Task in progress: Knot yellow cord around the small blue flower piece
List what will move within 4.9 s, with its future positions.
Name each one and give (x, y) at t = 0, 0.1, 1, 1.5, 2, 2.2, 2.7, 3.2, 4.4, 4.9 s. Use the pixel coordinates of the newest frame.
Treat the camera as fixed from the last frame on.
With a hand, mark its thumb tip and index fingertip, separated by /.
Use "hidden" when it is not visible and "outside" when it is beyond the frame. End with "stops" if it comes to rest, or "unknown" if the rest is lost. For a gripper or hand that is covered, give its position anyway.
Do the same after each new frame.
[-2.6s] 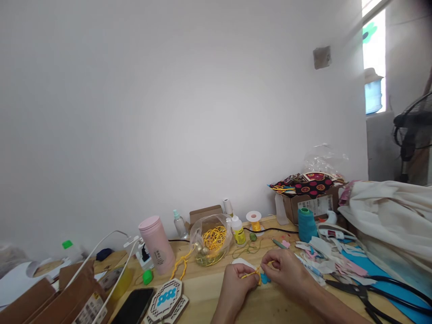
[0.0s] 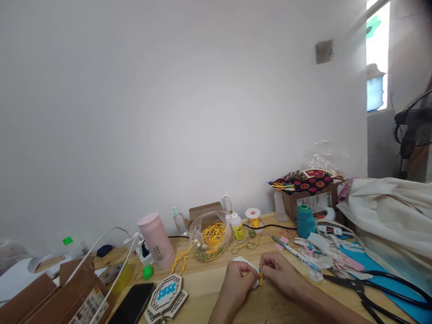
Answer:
left hand: (255, 275)/(263, 278) (256, 273)/(262, 277) (258, 265)/(261, 265) (257, 266)/(256, 265) stops
right hand: (265, 270)/(265, 274) (265, 269)/(267, 273) (260, 261)/(259, 267) stops

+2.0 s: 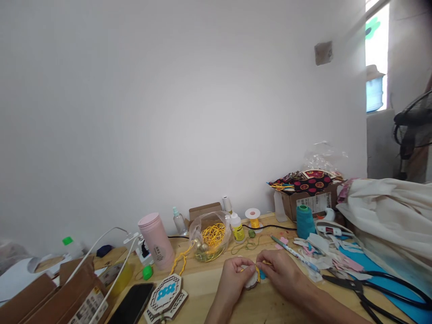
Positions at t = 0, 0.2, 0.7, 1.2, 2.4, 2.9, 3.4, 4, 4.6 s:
right hand: (259, 261)/(256, 267) (260, 260)/(257, 266) (260, 262)/(256, 268) (259, 262)/(256, 267) (260, 263)/(258, 268) (261, 261)/(259, 267) (262, 263)/(259, 268) (259, 256)/(270, 266) (262, 255)/(266, 259)

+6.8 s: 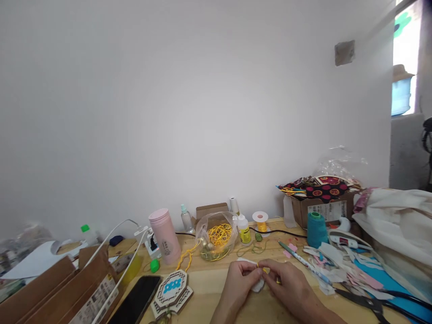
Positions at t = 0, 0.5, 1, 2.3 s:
left hand: (264, 270)/(264, 271) (264, 270)/(267, 276) (263, 270)/(263, 270) (266, 274)/(259, 262)
right hand: (265, 272)/(258, 267) (268, 270)/(263, 274) stops

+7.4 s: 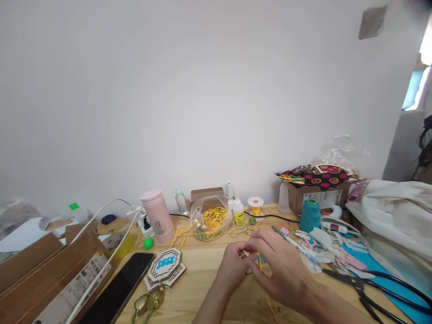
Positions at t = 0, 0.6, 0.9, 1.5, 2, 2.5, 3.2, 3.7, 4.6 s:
yellow knotted cord: (260, 261) (259, 254) (259, 256) (259, 253) (260, 252) (259, 254) (255, 254) (261, 257) (257, 254)
left hand: (254, 258)/(259, 254) (258, 255)/(259, 254) (260, 254)/(258, 257) (259, 251)/(258, 255) (262, 252)/(259, 255) (262, 252)/(258, 254) (260, 256)/(256, 257) (261, 253)/(261, 258) (258, 251)/(258, 255)
right hand: (257, 264)/(247, 257) (272, 254)/(259, 256) (271, 250)/(261, 258) (263, 252)/(259, 258) (263, 247)/(259, 255) (267, 240)/(263, 248) (260, 255)/(253, 250) (262, 247)/(263, 261) (262, 247)/(260, 256)

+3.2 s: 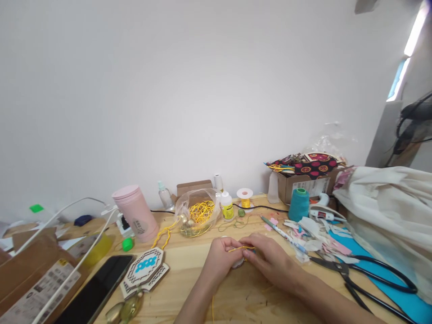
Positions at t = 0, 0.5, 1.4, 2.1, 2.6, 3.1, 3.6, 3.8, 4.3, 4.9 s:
right hand: (247, 250)/(240, 245) (250, 241)/(251, 255) (250, 241)/(248, 251) (250, 243)/(248, 251) (251, 241)/(249, 250) stops

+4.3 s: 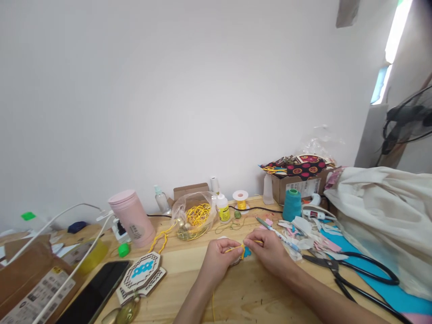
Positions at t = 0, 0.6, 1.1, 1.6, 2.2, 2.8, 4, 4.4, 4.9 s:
right hand: (247, 239)/(245, 247) (246, 240)/(244, 249) (246, 241)/(244, 249) (246, 240)/(244, 249) (244, 246)/(242, 255) (243, 243)/(252, 259) (245, 238)/(249, 248) (248, 237)/(249, 245) (246, 246)/(238, 245)

